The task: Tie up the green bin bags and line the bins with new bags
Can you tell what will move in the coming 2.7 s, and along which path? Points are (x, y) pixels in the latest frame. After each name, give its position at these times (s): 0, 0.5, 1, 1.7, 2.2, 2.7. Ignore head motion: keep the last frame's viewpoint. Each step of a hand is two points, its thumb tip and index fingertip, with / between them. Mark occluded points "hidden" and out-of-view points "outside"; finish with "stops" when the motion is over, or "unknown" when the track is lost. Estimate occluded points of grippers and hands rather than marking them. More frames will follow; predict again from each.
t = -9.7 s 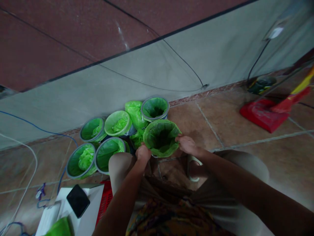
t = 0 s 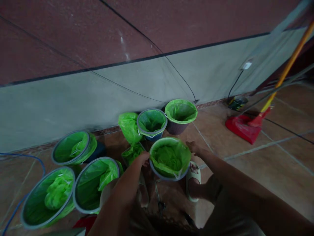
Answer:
right hand: (186, 142)/(186, 147) (181, 137)/(179, 133) (178, 141)/(176, 141) (179, 146)/(181, 139) (184, 135)/(179, 135) (175, 146)/(172, 141)

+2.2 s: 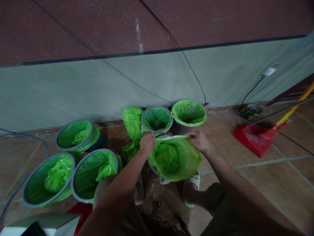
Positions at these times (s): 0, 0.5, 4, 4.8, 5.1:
filled green drawstring bin bag: (173, 158) (172, 159) (176, 151) (173, 155) (173, 155)
left hand: (150, 139)/(154, 139) (151, 139)/(155, 138) (152, 134)/(152, 136) (153, 142)/(154, 141) (164, 130)/(166, 126)
right hand: (189, 138)/(184, 137) (179, 148)/(176, 143) (186, 145)/(187, 150) (188, 149)/(186, 147) (203, 126)/(199, 121)

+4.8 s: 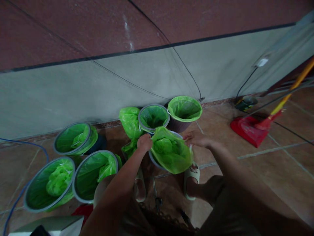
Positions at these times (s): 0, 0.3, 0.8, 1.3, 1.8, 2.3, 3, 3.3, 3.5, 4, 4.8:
left hand: (150, 140)/(151, 139) (159, 127)/(161, 123) (167, 132)/(172, 127) unknown
right hand: (184, 144)/(182, 143) (196, 120)/(192, 116) (163, 140)/(163, 138) (174, 124)/(176, 129) (187, 114)/(186, 114) (174, 128)/(168, 122) (169, 134)/(168, 128) (168, 138)/(165, 136) (170, 140)/(169, 142) (172, 140)/(170, 142) (168, 138)/(165, 140)

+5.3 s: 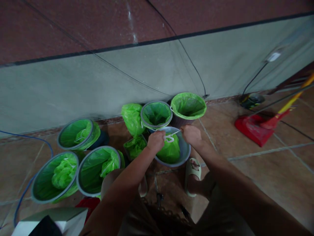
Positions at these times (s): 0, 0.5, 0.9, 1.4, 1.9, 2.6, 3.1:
left hand: (163, 138)/(165, 139) (166, 138)/(162, 144) (168, 129)/(167, 136) (170, 137)/(171, 140) (169, 135)/(167, 134) (168, 133)/(171, 130) (170, 134)/(168, 134)
right hand: (181, 130)/(180, 133) (181, 131)/(177, 132) (173, 138)/(175, 143) (168, 128)/(168, 136) (170, 139)/(170, 139) (169, 135)/(169, 139) (170, 134)/(170, 137)

